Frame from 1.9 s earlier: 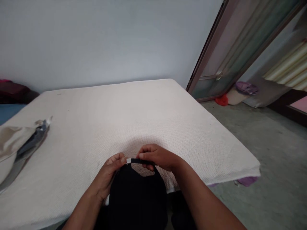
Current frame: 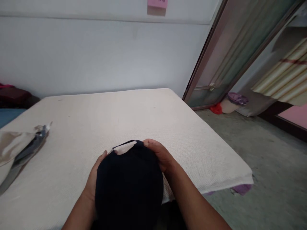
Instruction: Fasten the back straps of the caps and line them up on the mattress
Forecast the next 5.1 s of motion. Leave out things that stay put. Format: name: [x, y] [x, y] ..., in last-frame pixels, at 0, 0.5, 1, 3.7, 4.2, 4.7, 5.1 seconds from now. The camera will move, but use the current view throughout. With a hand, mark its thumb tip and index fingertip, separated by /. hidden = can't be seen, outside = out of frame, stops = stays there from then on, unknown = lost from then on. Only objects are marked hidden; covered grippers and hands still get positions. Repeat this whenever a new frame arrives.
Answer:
navy blue baseball cap: [130, 185] [128, 166] [108, 149] [179, 111] stops
beige baseball cap: [11, 149] [11, 149] [11, 149] outside outside [9, 130] [122, 146]
left hand: [109, 153]/[116, 153] [106, 158]/[106, 147] [88, 146]/[92, 135] outside unknown
right hand: [145, 143]/[145, 147] [154, 135]/[151, 138] [138, 152]/[139, 154] [130, 149]/[130, 148] [127, 150]/[125, 151] [116, 153]/[115, 154] [142, 130]/[132, 130]

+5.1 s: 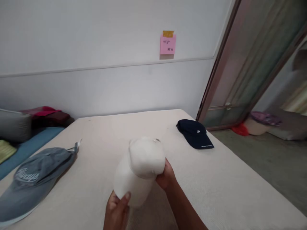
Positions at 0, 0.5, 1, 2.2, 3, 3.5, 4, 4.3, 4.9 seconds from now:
beige baseball cap: [141, 167] [139, 211] [136, 216] [149, 224] [148, 227] [148, 228] [149, 229] [149, 229] outside
left hand: [129, 189]/[128, 179] [115, 192]/[119, 188] [126, 188]/[129, 184] [140, 182]/[143, 177] [143, 184]/[146, 185] [144, 183]/[147, 184] [143, 182]/[145, 185] [142, 182]/[145, 185] [144, 190]/[148, 191]
right hand: [159, 153]/[150, 152] [156, 187]/[148, 183] [157, 186]/[148, 179] [165, 163]/[162, 164] [150, 181]/[152, 187] [151, 180]/[151, 188] [150, 181]/[149, 188] [150, 182]/[151, 189] [153, 191]/[154, 196]

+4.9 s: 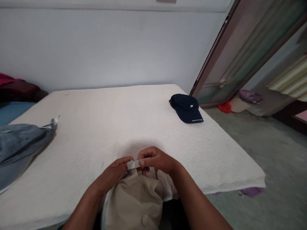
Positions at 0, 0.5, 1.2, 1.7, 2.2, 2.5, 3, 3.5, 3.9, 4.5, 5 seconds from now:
beige baseball cap: [134, 203] [134, 202] [135, 200] [135, 199] [135, 199] [135, 201] [136, 202] [136, 202] [135, 203] [129, 194] [143, 196]
left hand: [131, 163]/[134, 163] [133, 162]/[135, 163] [133, 162]/[129, 159] [134, 163]/[128, 161] [135, 163]/[130, 158] [133, 161]/[127, 162] [132, 157]/[132, 163] [128, 157]/[131, 158] [128, 158]/[130, 165] [112, 156]/[109, 160] [132, 157]/[128, 164]
right hand: [140, 164]/[141, 167] [136, 162]/[139, 166] [137, 159]/[141, 161] [139, 155]/[141, 158] [136, 158]/[141, 161] [135, 165]/[134, 160] [134, 167]/[133, 159] [136, 166]/[136, 160] [136, 168]/[135, 162] [143, 155]/[142, 153] [136, 153]/[135, 150]

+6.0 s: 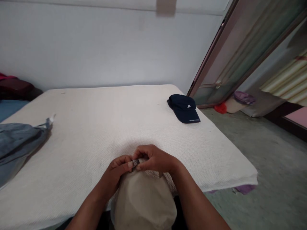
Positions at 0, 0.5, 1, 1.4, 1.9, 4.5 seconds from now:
beige baseball cap: [145, 201] [144, 200] [143, 201] [141, 201] [141, 200] [160, 107]
left hand: [133, 163]/[128, 171] [131, 163]/[125, 169] [130, 158]/[129, 167] [133, 160]/[126, 166] [132, 162]/[126, 166] [106, 145]/[111, 142]
right hand: [138, 169]/[135, 161] [139, 167]/[134, 161] [138, 168]/[133, 162] [136, 168]/[131, 163] [134, 167]/[130, 162] [172, 113]/[171, 115]

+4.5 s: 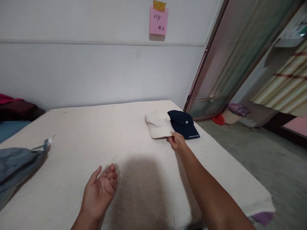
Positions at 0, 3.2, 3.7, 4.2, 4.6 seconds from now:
grey cap with white lettering: [15, 169] outside outside outside [122, 151]
left hand: [105, 169]/[110, 165] outside outside outside [101, 168]/[100, 160]
right hand: [172, 130]/[170, 132] [147, 166]/[145, 164] [147, 166]/[145, 164] [147, 165]/[145, 163] [148, 151]/[137, 155]

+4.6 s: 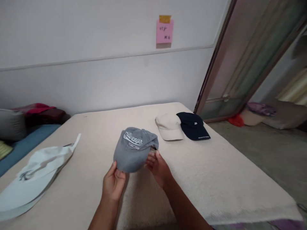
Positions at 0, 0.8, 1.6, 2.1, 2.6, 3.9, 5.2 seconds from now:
grey cap with white lettering: [135, 148] [141, 194] [142, 199] [148, 207] [148, 210] [147, 213] [149, 219]
right hand: [157, 150]/[148, 153] [166, 174]/[154, 174] [156, 164]/[152, 169] [163, 149]/[158, 152] [147, 162]/[149, 164] [146, 167]/[148, 169] [149, 177]/[149, 178]

